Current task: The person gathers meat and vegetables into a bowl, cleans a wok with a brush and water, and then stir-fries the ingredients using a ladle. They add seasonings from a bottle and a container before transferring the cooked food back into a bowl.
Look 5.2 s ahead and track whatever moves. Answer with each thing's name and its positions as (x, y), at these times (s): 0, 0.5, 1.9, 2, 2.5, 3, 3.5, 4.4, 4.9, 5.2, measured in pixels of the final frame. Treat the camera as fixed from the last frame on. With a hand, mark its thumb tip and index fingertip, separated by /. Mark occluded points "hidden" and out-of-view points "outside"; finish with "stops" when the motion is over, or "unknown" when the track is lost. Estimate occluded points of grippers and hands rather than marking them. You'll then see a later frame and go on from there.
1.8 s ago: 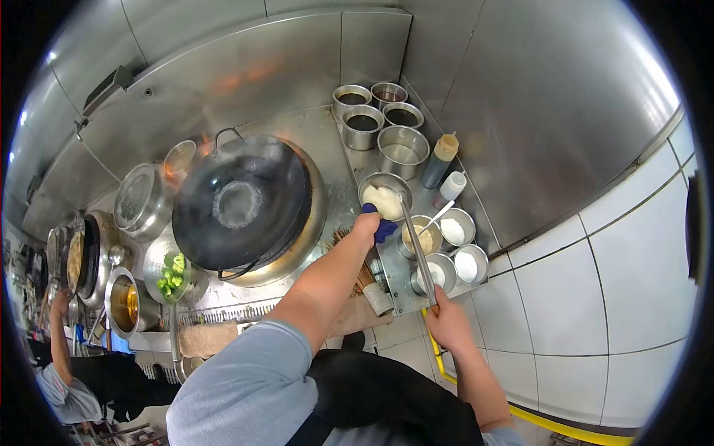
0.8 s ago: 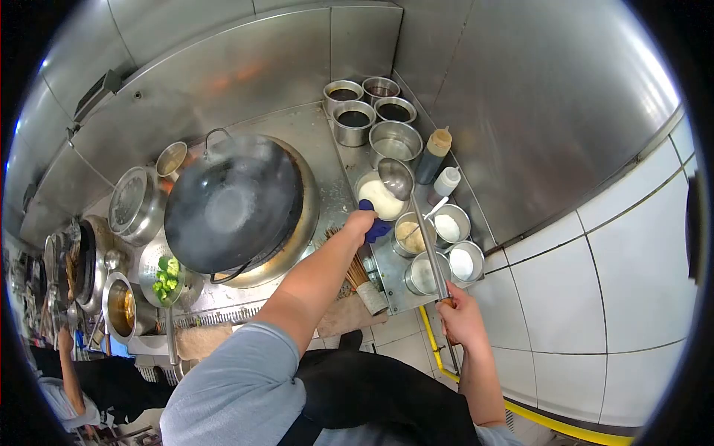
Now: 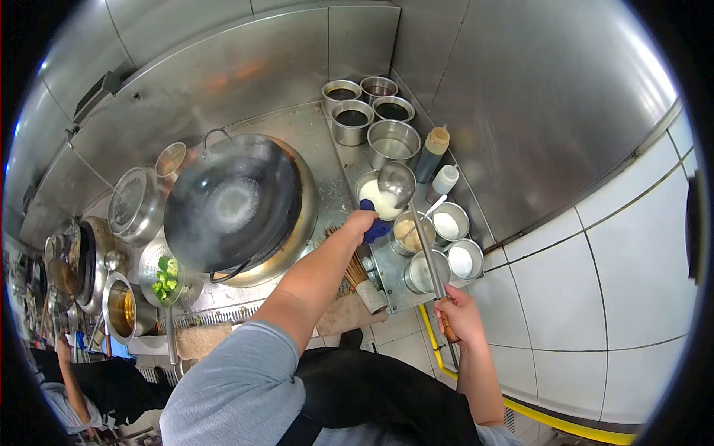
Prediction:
long steel ladle with wooden handle: (422, 232) (422, 232) (319, 217) (285, 228) (226, 246) (234, 242) (224, 235) (226, 247) (239, 247) (256, 223)
dark blue cloth: (376, 225) (374, 227) (217, 337) (211, 335) (216, 330) (210, 339) stops
perforated steel strainer with handle: (165, 271) (165, 271) (165, 271) (165, 271) (165, 271) (165, 271) (168, 280) (137, 260) (173, 210) (152, 205)
broccoli florets: (165, 277) (165, 277) (165, 277) (165, 277) (165, 277) (165, 277) (166, 289) (128, 265) (178, 229) (214, 222)
left hand: (378, 213)/(377, 219) (377, 211)/(376, 219) (217, 328)/(211, 324) (212, 329)/(205, 326) (220, 332)/(208, 327) (185, 339)/(167, 332) (177, 342)/(179, 340) (163, 365)/(161, 355) (182, 314)/(175, 305) (166, 321)/(152, 306)
right hand: (437, 303)/(434, 288) (443, 300)/(439, 288) (388, 283)/(367, 272) (340, 276)/(327, 268) (266, 288)/(265, 284) (271, 289)/(270, 281) (252, 277)/(254, 276) (266, 275)/(270, 275) (277, 285)/(281, 286) (295, 287)/(298, 270)

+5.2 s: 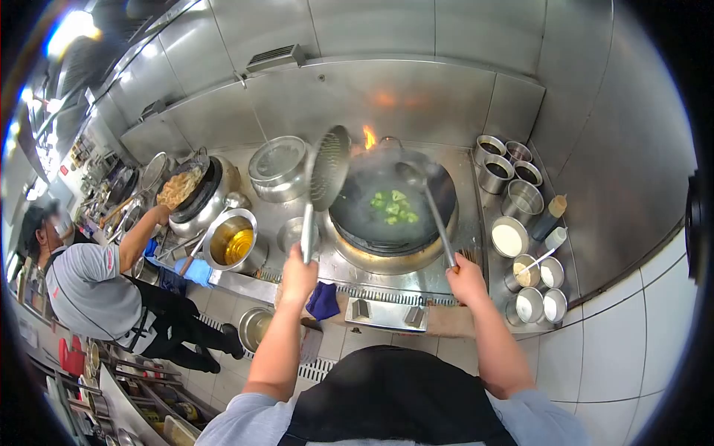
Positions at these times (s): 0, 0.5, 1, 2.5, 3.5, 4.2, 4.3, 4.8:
long steel ladle with wooden handle: (435, 214) (435, 204) (438, 221) (448, 222) (431, 239) (426, 224) (424, 224) (419, 230)
dark blue cloth: (324, 301) (324, 301) (324, 301) (366, 264) (377, 297) (371, 265) (370, 289) (369, 294)
large black wok: (393, 201) (393, 201) (393, 201) (389, 201) (388, 222) (390, 206) (388, 211) (387, 215)
perforated steel strainer with handle: (329, 168) (297, 229) (291, 231) stops
broccoli florets: (393, 206) (393, 206) (385, 217) (376, 217) (391, 176) (392, 190) (393, 171) (392, 173)
left hand: (308, 261)/(298, 244) (288, 285)/(287, 286) (309, 293)/(299, 286) (355, 245)/(373, 255) (379, 280)/(382, 279) (374, 253)/(379, 258) (373, 274)/(377, 276) (372, 275)/(375, 277)
right hand: (448, 272)/(450, 262) (438, 249)/(438, 249) (490, 272)/(486, 251) (476, 289)/(478, 272) (481, 284)/(478, 268) (467, 268)/(467, 256) (466, 275)/(467, 263) (456, 291)/(455, 273)

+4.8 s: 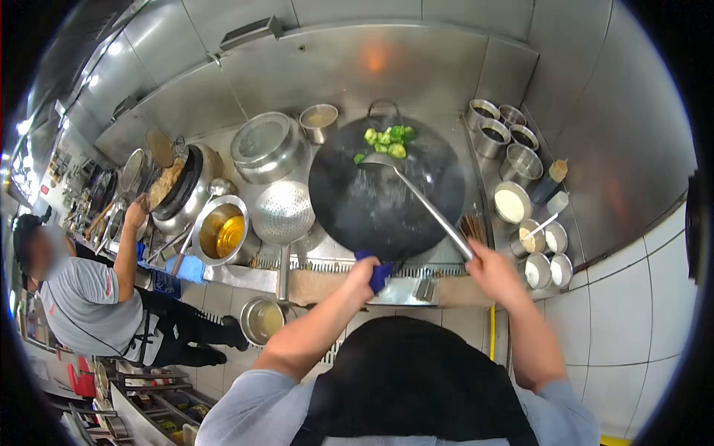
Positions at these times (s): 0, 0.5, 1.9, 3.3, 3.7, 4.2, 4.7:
long steel ladle with wooden handle: (424, 201) (463, 240) (420, 214) (396, 194) (396, 194) (397, 179) (346, 264)
dark blue cloth: (378, 273) (377, 273) (353, 246) (336, 276) (331, 276) (325, 288) (325, 288)
large black wok: (386, 186) (397, 182) (380, 180) (387, 169) stops
broccoli florets: (387, 142) (398, 162) (380, 174) (380, 153) (380, 153) (381, 159) (276, 248)
left hand: (379, 253)/(382, 254) (377, 264)/(375, 251) (352, 234)/(356, 239) (335, 290)/(329, 277) (336, 298)/(327, 279) (257, 386)/(244, 385) (286, 445)/(276, 443)
right hand: (473, 264)/(470, 245) (497, 268)/(496, 266) (465, 260)/(443, 254) (417, 303)/(415, 301) (424, 292)/(405, 304) (406, 197)/(404, 202) (378, 309)/(378, 314)

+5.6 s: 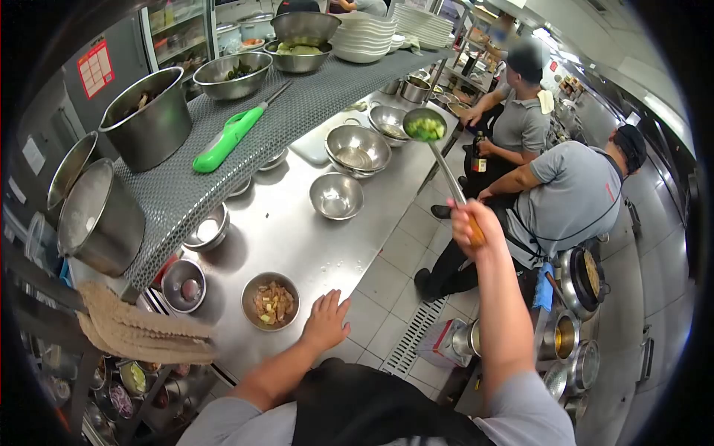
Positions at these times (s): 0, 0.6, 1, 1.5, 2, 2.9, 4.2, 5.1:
long steel ladle with wooden handle: (446, 171) (438, 138) (504, 267) (582, 417) (593, 391) outside (592, 392) outside
broccoli florets: (424, 128) (394, 129) stops
left hand: (347, 323)/(347, 299) (348, 323)/(347, 299) (347, 323)/(347, 300) (379, 332)/(384, 313) (450, 404)/(445, 392) outside (383, 385)/(372, 390) (460, 369)/(457, 362)
right hand: (460, 208)/(452, 206) (436, 162)/(436, 165) (517, 316)/(507, 309) (562, 441)/(563, 436) (583, 395)/(581, 399) outside (581, 395)/(580, 396) outside

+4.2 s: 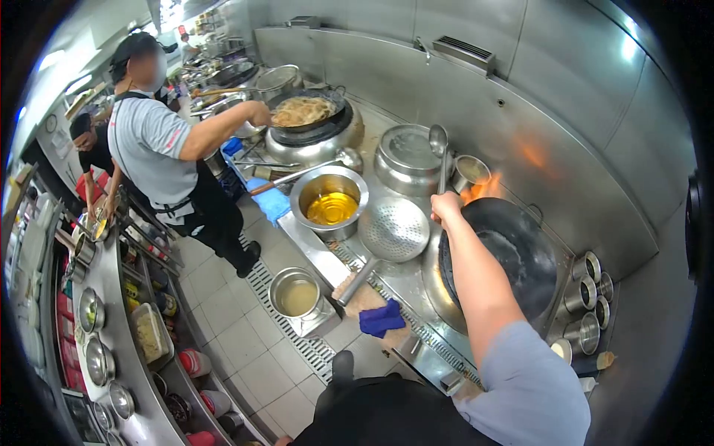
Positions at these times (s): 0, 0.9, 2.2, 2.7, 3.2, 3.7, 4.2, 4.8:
long steel ladle with wooden handle: (443, 173) (515, 256) (478, 272) (467, 281) (463, 280) (463, 283) (432, 281) (417, 252)
bamboo wok brush: (503, 374) (503, 374) (515, 377) (519, 267) (493, 265) (496, 274) (522, 281) (507, 243)
left hand: (290, 424)/(292, 434) (299, 356)/(295, 350) (430, 298)/(429, 274) (437, 297)/(443, 277) (427, 305)/(435, 286) (416, 303)/(433, 284) (363, 313)/(349, 314) (372, 309)/(362, 313)
right hand: (431, 198)/(432, 201) (525, 288)/(516, 288) (498, 398)/(513, 390) (527, 303)/(532, 282) (505, 291)/(509, 274) (511, 302)/(510, 283) (529, 316)/(534, 291) (512, 298)/(527, 266)

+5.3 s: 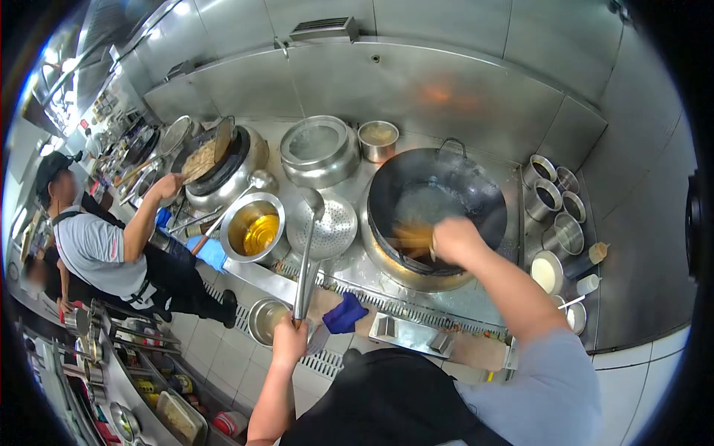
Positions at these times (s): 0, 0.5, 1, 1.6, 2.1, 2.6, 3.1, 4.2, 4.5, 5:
long steel ladle with wooden handle: (306, 254) (318, 269) stops
large black wok: (437, 210) (437, 210) (437, 210) (437, 210) (437, 210) (437, 210) (437, 210) (437, 210) (437, 210) (426, 224)
bamboo wok brush: (416, 240) (395, 197) (423, 188) (422, 227) (424, 242) (436, 225) (455, 179) (483, 201) (483, 169) (485, 277)
left hand: (303, 322)/(296, 318) (308, 336)/(301, 329) (311, 334)/(299, 315) (309, 340)/(291, 319) (303, 338)/(284, 317) (292, 333)/(276, 314) (293, 334)/(286, 324) (337, 310)/(333, 297) (414, 287)/(417, 263) (432, 299)/(412, 297)
right hand: (445, 240)/(446, 238) (422, 207)/(420, 199) (434, 203)/(437, 202) (441, 244)/(444, 244) (446, 262)/(449, 263) (451, 243)/(455, 244) (458, 212)/(460, 208) (499, 221)/(499, 218) (492, 188)/(498, 173) (503, 314)/(507, 287)

